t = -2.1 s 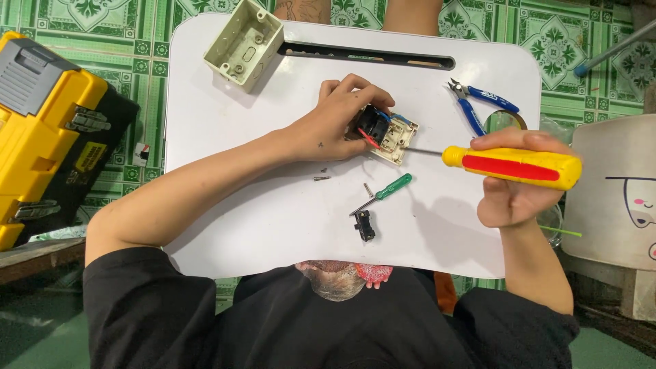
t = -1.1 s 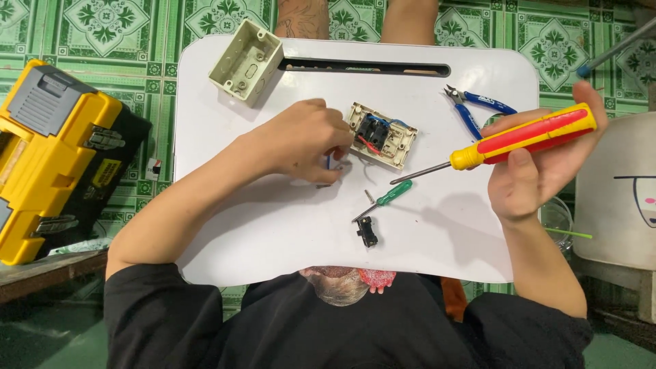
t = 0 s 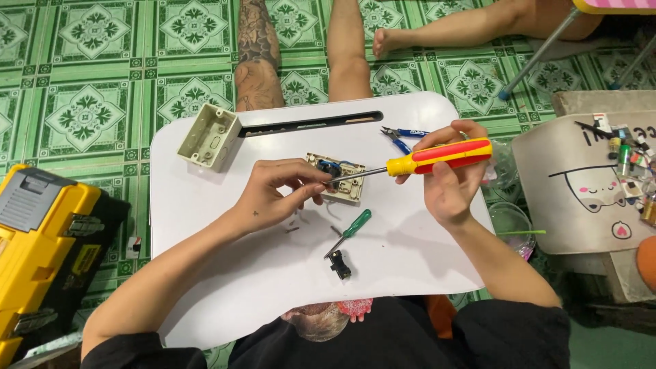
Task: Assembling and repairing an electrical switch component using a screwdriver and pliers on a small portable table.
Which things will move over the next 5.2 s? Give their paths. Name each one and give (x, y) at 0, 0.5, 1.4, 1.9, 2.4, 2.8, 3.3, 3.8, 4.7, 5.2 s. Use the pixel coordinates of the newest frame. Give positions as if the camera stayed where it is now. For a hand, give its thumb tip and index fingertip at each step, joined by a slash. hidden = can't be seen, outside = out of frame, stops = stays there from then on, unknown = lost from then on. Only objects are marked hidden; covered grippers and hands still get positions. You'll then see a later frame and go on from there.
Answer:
large yellow and red screwdriver: (425, 161) (422, 158) (414, 150) (422, 153) (433, 146) (417, 152) (403, 161) (390, 163) (374, 174) (371, 168)
left hand: (320, 183)/(329, 179) (315, 173)/(324, 168) (319, 177)/(324, 169) (333, 199)/(333, 151) (320, 204)/(330, 146) (321, 200)/(332, 153) (324, 204)/(334, 160) (326, 204)/(334, 165) (327, 204)/(339, 181) (327, 203)/(340, 179)
right hand: (433, 165)/(457, 123) (428, 166)/(453, 128) (408, 162)/(407, 131) (391, 169)/(386, 140) (403, 163)/(399, 140) (385, 168)/(385, 145) (367, 183)/(367, 158) (354, 192)/(349, 190) (344, 195)/(341, 185) (347, 193)/(346, 186)

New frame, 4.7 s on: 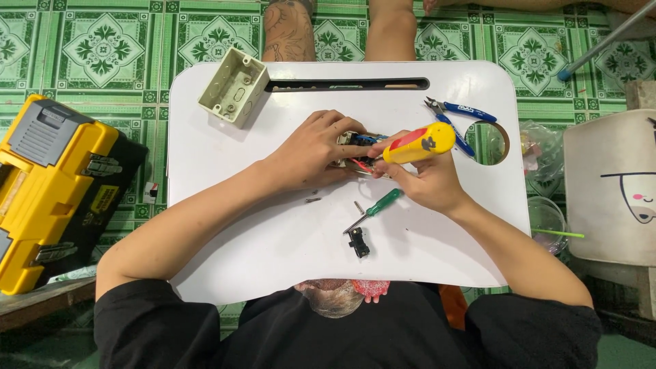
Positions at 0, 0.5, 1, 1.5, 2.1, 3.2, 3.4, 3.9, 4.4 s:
large yellow and red screwdriver: (413, 147) (411, 140) (413, 146) (422, 142) (416, 140) (411, 154) (416, 142) (425, 135) (418, 133)
right hand: (377, 166)/(375, 155) (380, 165)/(380, 157) (382, 164)/(380, 156) (381, 164)/(383, 150) (380, 165)/(383, 155) (379, 166)/(378, 151) (376, 165)/(377, 151) (378, 162)/(378, 152) (394, 157)/(386, 136)

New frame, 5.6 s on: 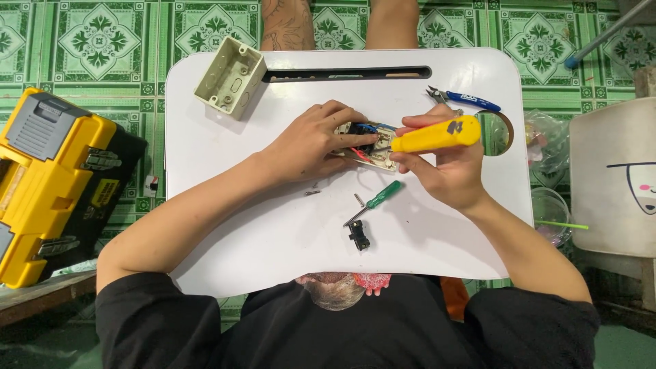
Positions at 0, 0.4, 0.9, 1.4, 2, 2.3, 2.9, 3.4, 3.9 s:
large yellow and red screwdriver: (430, 137) (425, 137) (421, 154) (424, 138) (424, 134) (425, 134) (444, 138) (425, 137) (422, 141)
beige switch plate with red and blue wires: (367, 145) (367, 144) (367, 144) (367, 144) (373, 154) (374, 155) (373, 155) (345, 76) (372, 140)
left hand: (354, 162)/(373, 138) (355, 162)/(375, 138) (355, 162)/(374, 138) (354, 162)/(374, 139) (361, 172)/(381, 150) (360, 172)/(379, 149) (361, 171)/(379, 147) (336, 102)/(338, 63) (359, 158)/(373, 130)
right hand: (395, 153)/(406, 120) (396, 152)/(406, 124) (390, 164)/(404, 135) (399, 154)/(403, 128) (386, 158)/(410, 122) (390, 156)/(407, 129) (405, 158)/(433, 134) (424, 142)/(424, 96) (418, 160)/(427, 115)

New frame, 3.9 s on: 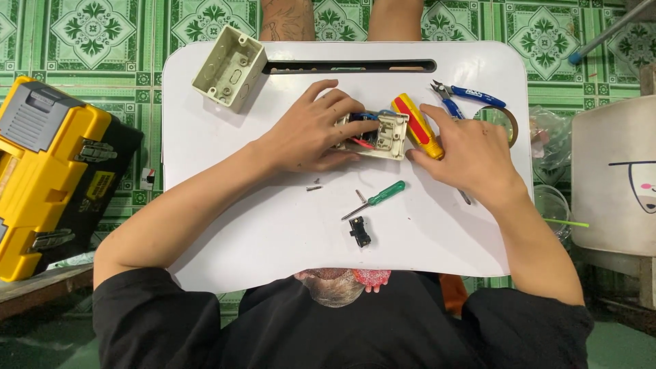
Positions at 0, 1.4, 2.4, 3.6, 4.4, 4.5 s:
large yellow and red screwdriver: (424, 135) (412, 116) stops
small green screwdriver: (375, 200) (375, 200) (375, 200) (401, 157) stops
left hand: (359, 152)/(374, 124) (356, 130)/(370, 121) (357, 133)/(364, 125) (349, 125)/(361, 130) stops
right hand: (420, 154)/(429, 109) (377, 154)/(378, 153) (376, 154)/(378, 154) (404, 160)/(410, 157) (400, 159)/(404, 155) (400, 158)/(404, 154)

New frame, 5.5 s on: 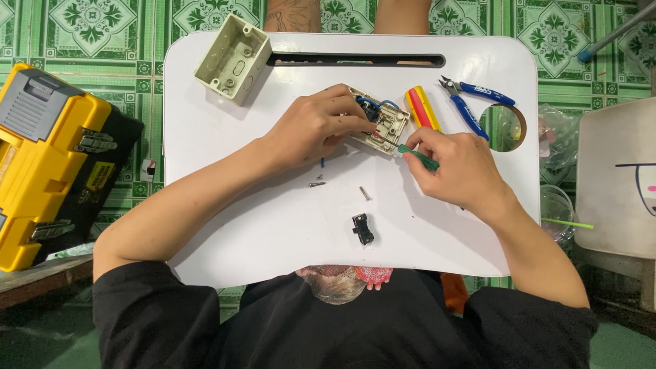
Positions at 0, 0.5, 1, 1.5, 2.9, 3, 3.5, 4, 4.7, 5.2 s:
right hand: (411, 155)/(413, 151) (410, 156)/(412, 152) (410, 155)/(411, 152) (410, 155)/(412, 146) (390, 141)/(392, 139) (389, 141)/(391, 138) (386, 140)/(390, 139) (387, 139)/(390, 139) stops

